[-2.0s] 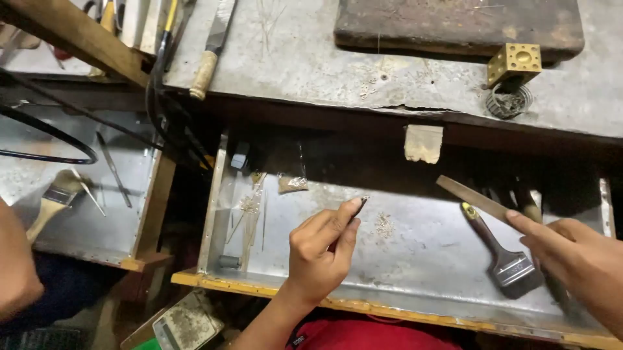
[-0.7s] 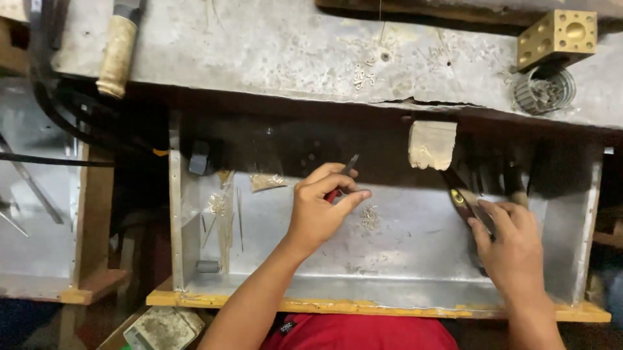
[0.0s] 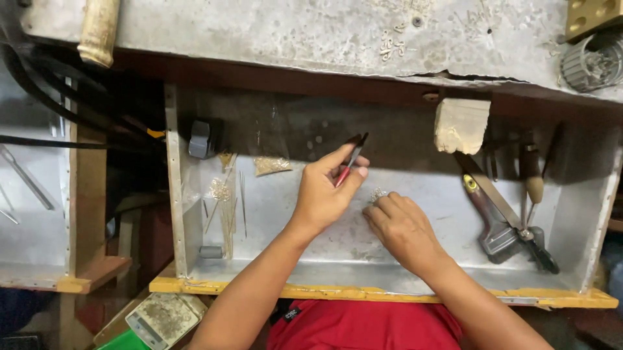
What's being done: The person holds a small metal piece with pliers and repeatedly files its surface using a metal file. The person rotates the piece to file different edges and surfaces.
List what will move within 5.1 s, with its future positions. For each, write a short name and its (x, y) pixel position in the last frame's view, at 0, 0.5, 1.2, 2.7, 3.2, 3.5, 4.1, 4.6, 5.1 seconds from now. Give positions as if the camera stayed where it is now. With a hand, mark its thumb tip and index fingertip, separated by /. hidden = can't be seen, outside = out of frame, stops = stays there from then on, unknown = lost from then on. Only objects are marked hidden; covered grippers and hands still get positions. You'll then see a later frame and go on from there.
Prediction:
flat metal file with black handle: (508, 214) (508, 214) (508, 214) (508, 214) (508, 214) (508, 214) (508, 214) (503, 205) (497, 247)
small red-handled pliers: (347, 168) (375, 195) (396, 209) (387, 220) (399, 213) (395, 216) (389, 221) (396, 198) (406, 170)
tiny metal piece: hidden (404, 210) (426, 194) (429, 200) (427, 200) (425, 198) (427, 200) (450, 169) (448, 153)
left hand: (363, 170)/(356, 142) (379, 193)/(399, 163) (380, 204)/(416, 194) (383, 216)/(421, 196) (380, 211)/(419, 195) (377, 216)/(420, 195) (391, 219)/(422, 197) (406, 186)/(446, 172) (417, 158)/(450, 155)
right hand: (368, 214)/(372, 215) (414, 198)/(407, 204) (434, 194)/(427, 196) (433, 206)/(428, 205) (430, 206)/(426, 207) (427, 206)/(423, 208) (426, 206)/(421, 193) (500, 216)/(507, 202) (481, 256)/(501, 229)

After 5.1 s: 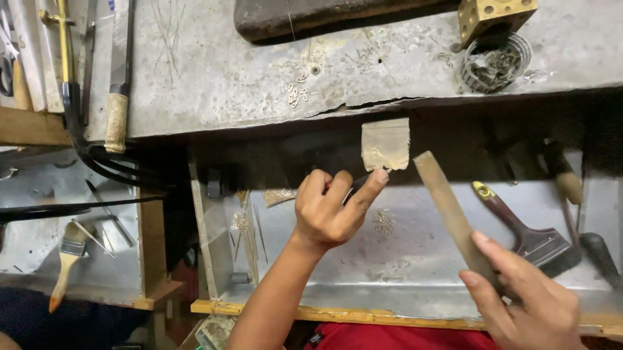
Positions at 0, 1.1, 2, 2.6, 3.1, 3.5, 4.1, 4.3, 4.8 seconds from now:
flat metal file with black handle: (479, 261) (439, 216) (454, 238) (429, 202) (460, 240) (460, 227) (454, 218) (469, 254) (467, 248)
small red-handled pliers: (349, 192) (346, 181) (351, 190) (352, 183) (356, 183) stops
left hand: (365, 178)/(381, 174) (358, 176)/(387, 178) (369, 187)/(382, 173) (372, 182)/(389, 175) (377, 176)/(386, 179) (373, 176)/(388, 176) (367, 174)/(387, 178) (375, 177)/(389, 179) (374, 178)/(388, 181)
right hand: (468, 272)/(484, 240) (440, 230)/(443, 206) (467, 260)/(451, 213) (439, 229)/(430, 192) (471, 261)/(462, 225) (472, 249)/(456, 210) (468, 243)/(455, 200) (478, 273)/(471, 239) (478, 272)/(461, 228)

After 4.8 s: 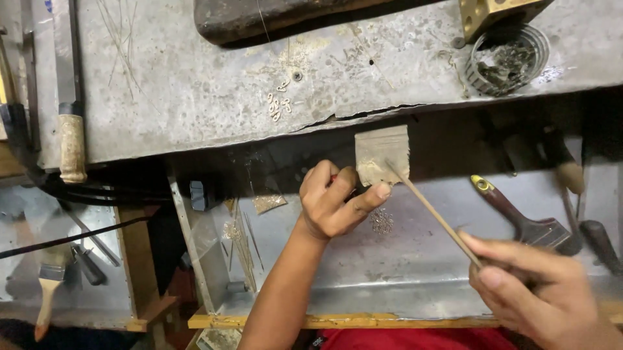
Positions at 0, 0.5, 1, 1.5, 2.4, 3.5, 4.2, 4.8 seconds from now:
flat metal file with black handle: (472, 258) (442, 215) (409, 198) (446, 219) (480, 194) (422, 202) (442, 202) (514, 202)
small red-handled pliers: (350, 190) (350, 189) (350, 190) (353, 193) (385, 237) (347, 201) (345, 201) (387, 241)
tiny metal piece: (390, 184) (387, 183) hidden hidden (424, 212) hidden (391, 182) (429, 215)
left hand: (369, 186)/(385, 192) (368, 186)/(386, 187) (364, 189)/(386, 184) (363, 190)/(391, 184) (406, 240)/(415, 212) (359, 198)/(387, 182) (355, 198)/(393, 185) (408, 240)/(418, 218)
right hand: (484, 279)/(463, 233) (458, 245)/(441, 199) (431, 234)/(412, 192) (455, 247)/(444, 210) (430, 217)/(427, 207) (437, 236)/(421, 197) (439, 227)/(449, 182) (437, 218)/(440, 212)

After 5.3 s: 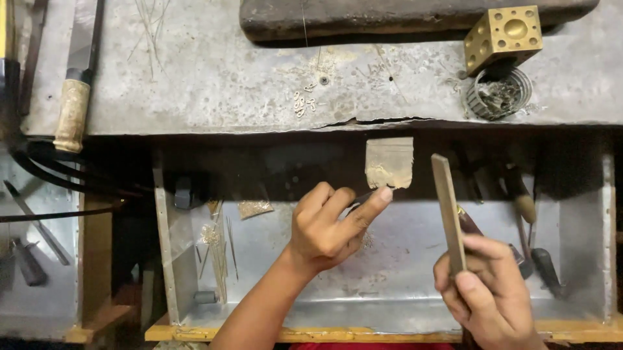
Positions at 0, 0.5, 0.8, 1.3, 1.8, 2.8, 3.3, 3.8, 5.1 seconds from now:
flat metal file with black handle: (458, 261) (428, 230) (459, 263) (449, 220) (416, 210) (469, 204) (472, 205) (457, 251) (404, 198)
small red-handled pliers: (350, 208) (350, 197) (348, 197) (347, 198) (346, 201) (369, 238) (372, 241) (359, 206) (353, 193)
tiny metal piece: (391, 187) (392, 188) (393, 186) (393, 186) (400, 198) (413, 220) (415, 221) (397, 188) hidden
left hand: (366, 204)/(386, 192) (369, 192)/(393, 188) (368, 190)/(392, 190) (376, 191)/(393, 189) (362, 197)/(392, 187) (388, 242)/(399, 216) (395, 244)/(405, 218) (375, 206)/(390, 191) (371, 190)/(389, 196)
right hand: (465, 277)/(461, 241) (431, 250)/(430, 216) (470, 273)/(456, 234) (455, 236)/(454, 202) (424, 234)/(418, 199) (422, 223)/(416, 216) (421, 224)/(420, 218) (459, 270)/(468, 212) (418, 230)/(406, 193)

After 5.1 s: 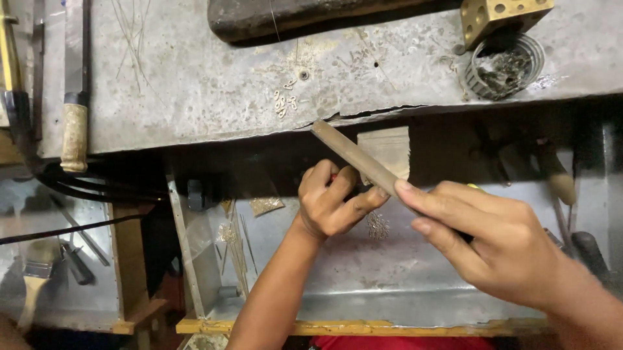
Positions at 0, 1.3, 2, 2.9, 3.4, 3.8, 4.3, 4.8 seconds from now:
flat metal file with black handle: (403, 192) (405, 197) (442, 213) (465, 253) (474, 262) (404, 205) (430, 214) (473, 264)
left hand: (372, 183)/(388, 190) (374, 180)/(383, 185) (377, 185)/(388, 185) (382, 183)/(390, 187) (382, 182)/(391, 186) (376, 187)/(376, 193) (374, 185)/(389, 187) (387, 180)/(393, 186)
right hand: (420, 225)/(404, 187) (421, 229)/(407, 192) (459, 244)/(454, 203) (476, 271)/(464, 232) (486, 280)/(475, 241) (426, 240)/(410, 204) (441, 244)/(430, 209) (484, 283)/(464, 236)

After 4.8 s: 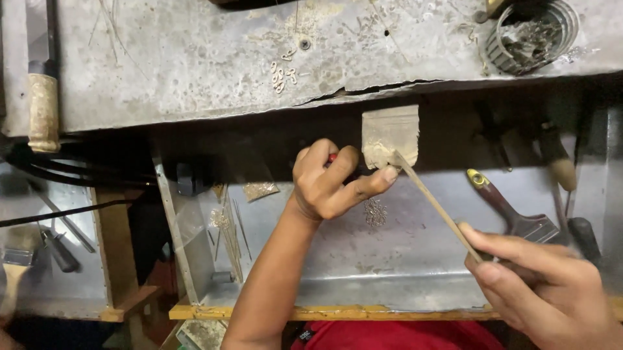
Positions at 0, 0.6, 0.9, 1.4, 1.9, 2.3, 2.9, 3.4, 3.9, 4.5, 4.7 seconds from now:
flat metal file with black handle: (473, 252) (465, 253) (400, 187) (456, 231) (507, 191) (492, 186) (489, 198) (459, 268) (474, 238) (474, 219) (471, 261)
small red-handled pliers: (352, 165) (353, 166) (351, 173) (355, 169) (387, 205) (390, 225) (377, 203) (357, 180) stops
tiny metal piece: (396, 166) (397, 166) (398, 166) (399, 166) (422, 184) (437, 209) (412, 180) (399, 168) stops
left hand: (388, 165)/(394, 171) (383, 166)/(395, 172) (373, 168)/(373, 181) (387, 169)/(399, 171) (403, 202)/(408, 184) (410, 232)/(422, 205) (386, 193)/(398, 183) (383, 173)/(397, 174) (379, 169)/(397, 174) (377, 169)/(397, 174) (378, 176)/(399, 172)
right hand: (484, 271)/(465, 223) (471, 268)/(466, 233) (418, 221)/(404, 185) (466, 255)/(461, 215) (456, 206)/(452, 186) (445, 211)/(436, 200) (479, 212)/(482, 152) (474, 283)/(453, 238) (492, 264)/(475, 216) (486, 251)/(481, 204) (480, 280)/(471, 237)

